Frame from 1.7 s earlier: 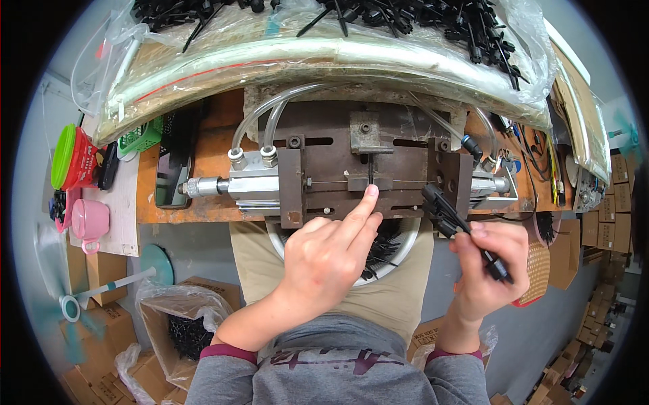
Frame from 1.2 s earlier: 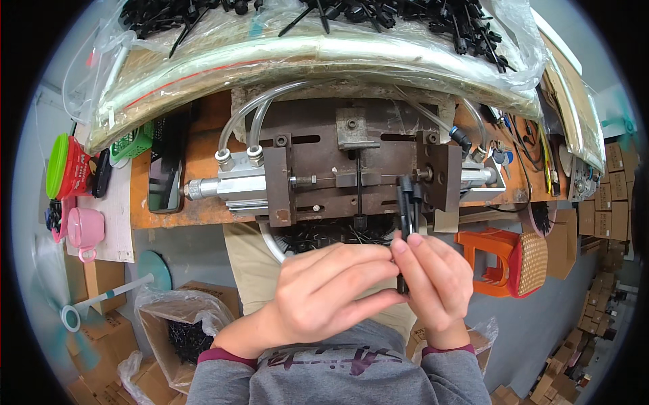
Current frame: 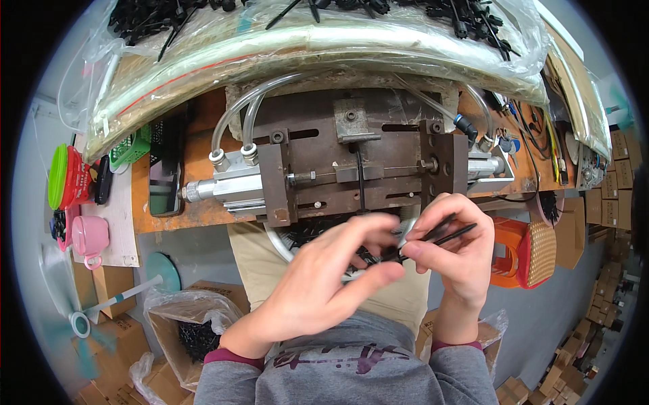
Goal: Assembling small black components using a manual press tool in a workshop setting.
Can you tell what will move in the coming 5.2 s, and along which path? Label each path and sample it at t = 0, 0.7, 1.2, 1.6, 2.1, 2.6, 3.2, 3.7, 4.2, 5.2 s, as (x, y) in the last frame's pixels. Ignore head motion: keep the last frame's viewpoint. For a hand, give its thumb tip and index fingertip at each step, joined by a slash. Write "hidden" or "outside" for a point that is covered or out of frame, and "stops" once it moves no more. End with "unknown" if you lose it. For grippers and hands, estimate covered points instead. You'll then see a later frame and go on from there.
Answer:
bunch of black plastic wands: (426, 241) (376, 232) (370, 231) (311, 250) (281, 236) (303, 237) hidden hidden hidden hidden
black plastic wand: hidden hidden hidden (370, 192) (361, 171) (361, 182) hidden hidden hidden hidden
black plastic wand: hidden hidden hidden hidden hidden hidden (358, 171) (358, 184) hidden hidden
black plastic wand: hidden hidden hidden hidden hidden hidden (292, 236) (302, 214) (359, 168) (360, 171)
left hand: (393, 264)/(388, 228) (356, 249)/(368, 249) (350, 246)/(362, 241) (291, 252)/(311, 249) (272, 257)/(299, 229) (319, 253)/(349, 255) (324, 274)/(309, 195) (320, 272)/(308, 242) (360, 233)/(362, 215) (359, 239)/(361, 223)
right hand: (404, 248)/(418, 222) (359, 276)/(364, 240) (364, 271)/(369, 243) (362, 250)/(372, 229) (358, 231)/(361, 212) (352, 289)/(340, 270) (371, 233)/(369, 216) (422, 103)/(427, 78) outside (376, 11)/outside

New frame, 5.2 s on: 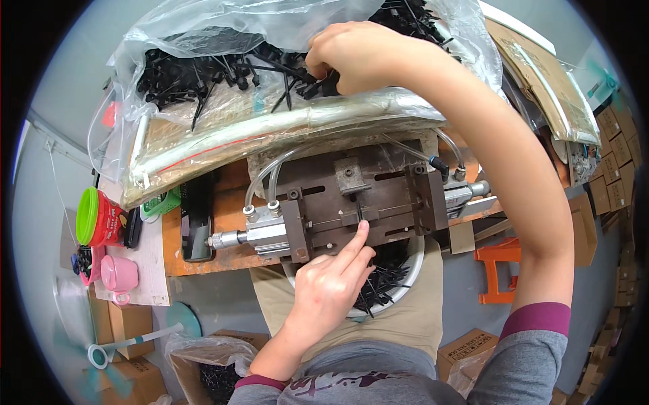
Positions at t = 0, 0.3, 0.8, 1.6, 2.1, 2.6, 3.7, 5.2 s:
bunch of black plastic wands: hidden (332, 73) (337, 52) (438, 19) (415, 10) (437, 17) (496, 197) (445, 230)
black plastic wand: hidden hidden hidden hidden hidden (383, 195) (364, 192) hidden
left hand: (366, 270)/(365, 257) (375, 311)/(376, 296) (370, 319)/(374, 305) (375, 320)/(382, 291) (389, 323)/(396, 288) (357, 238)/(356, 211) (351, 210)/(362, 193) (378, 339)/(381, 313)
right hand: (356, 79)/(322, 68) (357, 72)/(323, 62) (351, 59)/(334, 44) (420, 29)/(415, 24) (403, 21)/(409, 22) (426, 21)/(420, 14) (510, 196)/(509, 183) (441, 237)/(447, 225)

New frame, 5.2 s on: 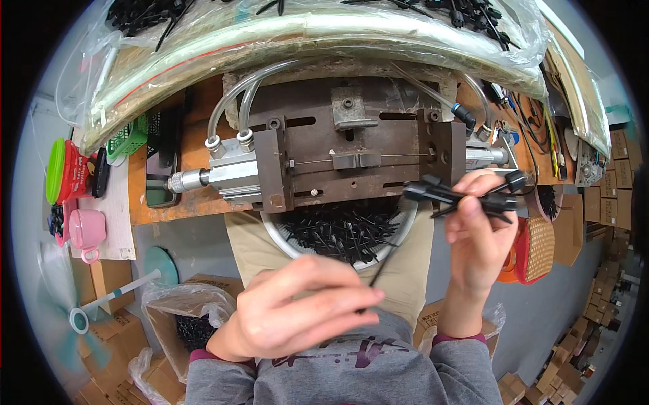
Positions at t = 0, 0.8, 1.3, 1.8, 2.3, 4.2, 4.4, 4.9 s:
bunch of black plastic wands: (464, 196) (449, 231) (463, 206) (452, 214) (487, 195) (433, 220) hidden hidden
black plastic wand: (379, 271) (356, 173) hidden hidden hidden hidden hidden hidden
black plastic wand: hidden hidden (358, 179) (358, 155) hidden hidden hidden hidden
black plastic wand: hidden hidden hidden hidden hidden (406, 266) (381, 202) (360, 154)
black plastic wand: hidden hidden hidden hidden hidden hidden (444, 192) (457, 197)
left hand: (366, 319)/(376, 292) (384, 255)/(383, 217) (355, 241)/(361, 218) (357, 225)/(361, 201) (376, 304)/(380, 273) (400, 290)/(409, 249) (367, 261)/(376, 238) (354, 220)/(361, 200)
right hand: (459, 204)/(468, 191) (425, 238)/(438, 226) (432, 209)/(454, 202) (452, 210)/(454, 201) (494, 192)/(486, 180) (408, 228)/(408, 211) (412, 212)/(420, 195) (411, 237)/(451, 198)

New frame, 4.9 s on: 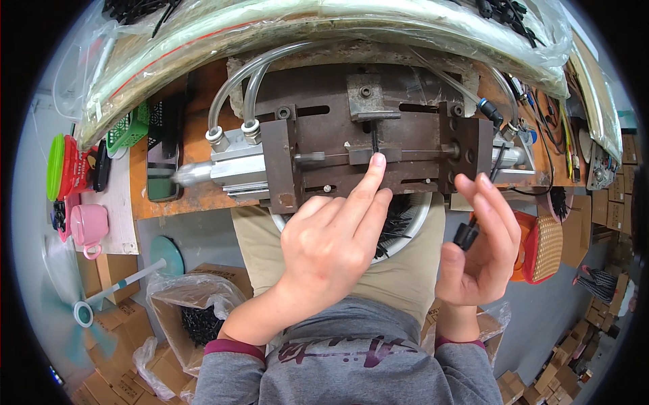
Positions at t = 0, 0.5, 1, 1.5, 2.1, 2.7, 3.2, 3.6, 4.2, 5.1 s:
bunch of black plastic wands: hidden hidden hidden hidden hidden hidden outside hidden (451, 190) (459, 223)
black plastic wand: (482, 200) (379, 197) (373, 150) hidden hidden hidden hidden hidden hidden hidden
left hand: (367, 218)/(377, 197) (369, 274)/(373, 249) (369, 289)/(369, 267) (364, 288)/(362, 277) (363, 285)/(361, 276) (360, 284)/(359, 276) (360, 283)/(359, 275) (364, 279)/(366, 269) (369, 259)/(379, 233) (345, 226)/(347, 209)
right hand: (430, 242)/(476, 203) (394, 232)/(396, 213) (389, 219)/(392, 197) (530, 19)/outside outside outside outside unknown

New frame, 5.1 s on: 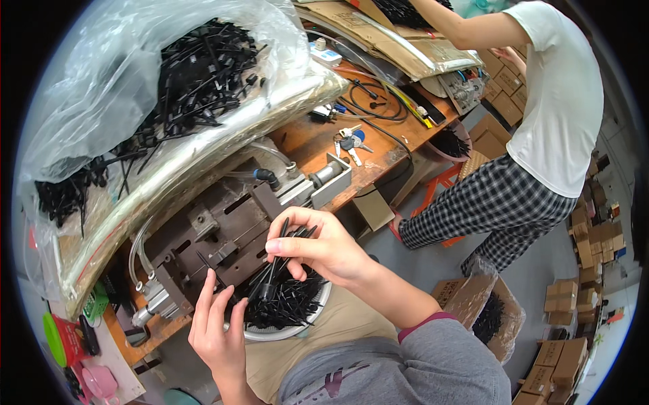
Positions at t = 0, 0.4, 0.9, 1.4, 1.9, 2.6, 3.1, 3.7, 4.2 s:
bunch of black plastic wands: (278, 261) (274, 273) (270, 270) (272, 274) (282, 270) (275, 278) (285, 268) (299, 254) (277, 276)
black plastic wand: hidden hidden hidden hidden hidden hidden (226, 302) (219, 248) (223, 261)
left hand: (241, 303)/(230, 292) (242, 293)/(235, 277) (229, 292)/(235, 271) (236, 285)/(229, 266) (261, 330)/(256, 317) (260, 335)/(239, 306) (262, 336)/(243, 325) (258, 286)/(246, 273) (285, 307)/(260, 282)
right hand: (273, 245)/(271, 240) (266, 261)/(267, 252) (263, 267)/(263, 256) (265, 270)/(265, 260) (270, 266)/(270, 255) (260, 278)/(261, 266) (269, 276)/(267, 257) (300, 262)/(311, 235) (282, 290)/(273, 277)

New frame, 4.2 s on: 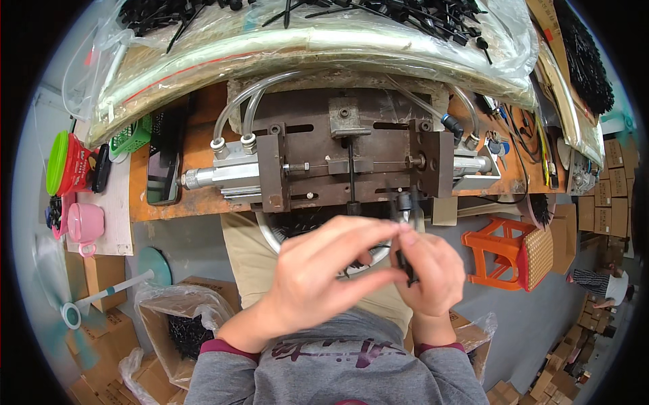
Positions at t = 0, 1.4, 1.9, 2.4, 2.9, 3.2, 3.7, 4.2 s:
bunch of black plastic wands: (405, 233) (429, 237) (417, 265) hidden hidden hidden hidden hidden
black plastic wand: hidden hidden hidden (454, 195) (438, 213) (381, 184) (354, 161) (357, 194)
left hand: (386, 267)/(387, 228) (349, 228)/(354, 203) (379, 318)/(391, 281) (353, 232)/(355, 212) (351, 223)/(355, 203) (349, 241)/(353, 220) (341, 282)/(345, 266) (345, 292)/(355, 262)
right hand: (392, 247)/(406, 233) (424, 241)/(441, 229) (431, 248)/(431, 235) (493, 229)/(476, 179) (409, 258)/(431, 226) (380, 228)/(377, 207) (362, 223)/(356, 204) (440, 18)/(457, 6)

